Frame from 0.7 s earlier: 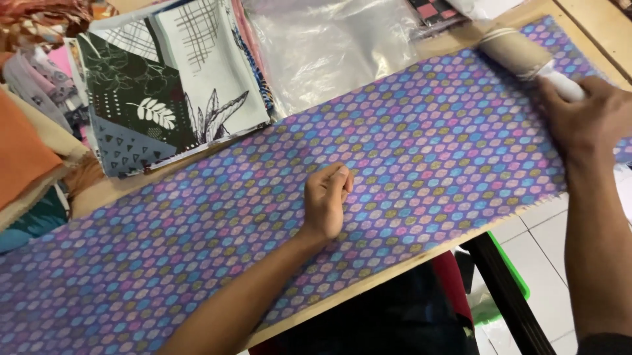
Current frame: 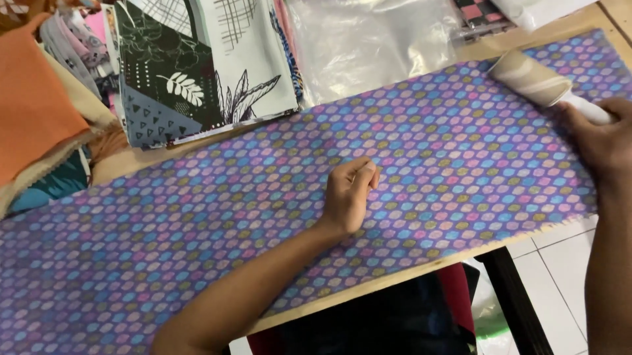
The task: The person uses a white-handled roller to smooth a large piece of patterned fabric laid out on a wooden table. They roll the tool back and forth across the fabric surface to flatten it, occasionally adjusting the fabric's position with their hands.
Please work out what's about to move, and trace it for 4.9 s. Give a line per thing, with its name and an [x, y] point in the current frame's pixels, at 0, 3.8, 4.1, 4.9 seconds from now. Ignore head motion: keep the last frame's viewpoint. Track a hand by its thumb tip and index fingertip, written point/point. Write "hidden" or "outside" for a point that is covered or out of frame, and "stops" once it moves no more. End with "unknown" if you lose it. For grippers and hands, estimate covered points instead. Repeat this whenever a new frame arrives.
white-handled lint roller: [547, 88] [515, 57] [306, 135] [317, 127]
left hand: [370, 165]/[371, 191] [389, 171]/[398, 154] [348, 148]/[353, 143] [338, 135]/[345, 147]
right hand: [561, 105]/[588, 115] [508, 86]/[490, 117] [395, 133]/[385, 143] [372, 112]/[380, 119]

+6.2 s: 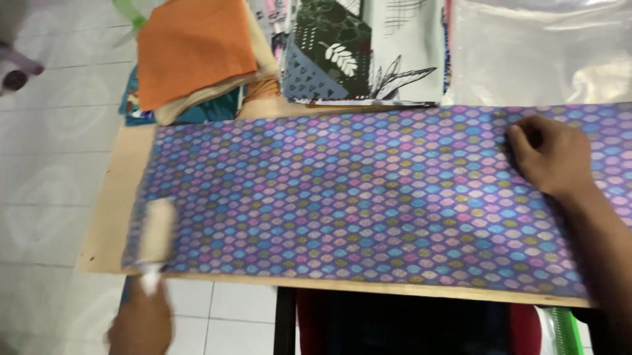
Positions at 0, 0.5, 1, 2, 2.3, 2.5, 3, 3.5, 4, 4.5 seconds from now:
white-handled lint roller: [154, 248] [122, 267] [153, 260] [299, 268] [413, 285] [487, 282] outside [538, 303] outside outside
left hand: [158, 279]/[142, 288] [143, 286]/[132, 305] [171, 283]/[161, 296] [307, 302]/[318, 296] [445, 328]/[458, 324] [495, 354]/[498, 305] [382, 227]/[360, 190] [384, 228]/[360, 190] [368, 226]/[347, 189] [372, 227]/[351, 190]
right hand: [511, 129]/[513, 132] [509, 128]/[512, 132] [510, 127]/[513, 130] [548, 134]/[534, 142] outside/[458, 297] [519, 340]/[512, 300] outside [611, 354]/outside outside outside

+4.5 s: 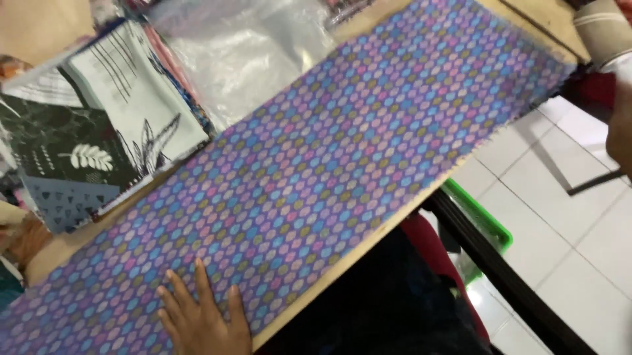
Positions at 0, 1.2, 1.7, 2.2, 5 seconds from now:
white-handled lint roller: [612, 45] [583, 74] [519, 88] [416, 157] [150, 90]
left hand: [232, 285]/[195, 265] [231, 284]/[193, 265] [229, 294]/[192, 268] [228, 293]/[190, 267] [239, 167]/[242, 151]
right hand: [532, 169]/[532, 166] [586, 109]/[618, 134] [529, 125]/[524, 107] [457, 188]/[480, 185] [532, 65]/[528, 73]

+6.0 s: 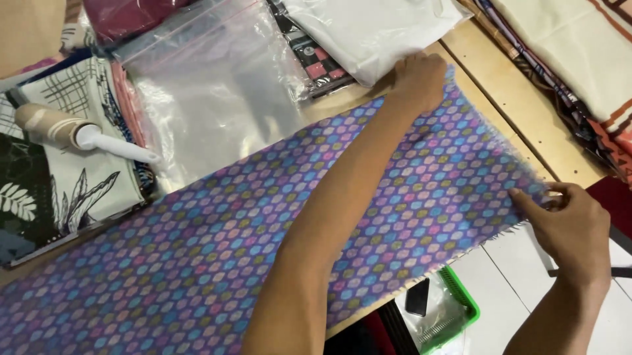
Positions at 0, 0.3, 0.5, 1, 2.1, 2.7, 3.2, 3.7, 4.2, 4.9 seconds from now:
purple patterned fabric: [193, 271] [193, 272] [193, 281] [170, 339] outside outside outside outside outside outside
left hand: [425, 85]/[436, 87] [444, 86]/[459, 71] [456, 74]/[465, 63] [389, 79]/[417, 80] outside outside outside outside outside [157, 201]/[158, 206]
right hand: [511, 192]/[534, 196] [511, 187]/[537, 178] [492, 190]/[538, 153] [526, 230]/[550, 216] outside outside outside outside outside [199, 341]/[235, 327]

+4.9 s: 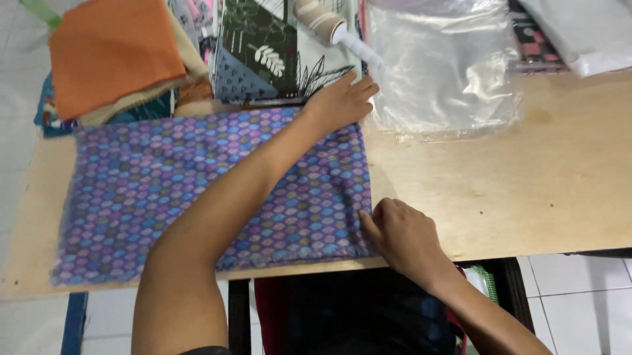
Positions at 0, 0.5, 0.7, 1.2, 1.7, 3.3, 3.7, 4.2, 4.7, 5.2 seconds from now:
purple patterned fabric: [217, 192] [270, 192] [315, 181] [323, 181] stops
left hand: [353, 106]/[356, 109] [365, 75]/[387, 79] [428, 59]/[436, 73] [466, 80]/[498, 73] [250, 150]/[246, 120] [71, 225]/[110, 225] [266, 230]/[260, 213] [291, 210]/[273, 159] [258, 180]/[230, 129] [266, 193]/[244, 135]
right hand: [360, 216]/[380, 222] [416, 222]/[422, 228] [468, 220]/[465, 220] [482, 210]/[484, 216] [443, 137]/[444, 104] [399, 116]/[407, 76] [395, 122]/[403, 80] [376, 135]/[390, 78] [351, 173]/[361, 118] [374, 173]/[401, 112]

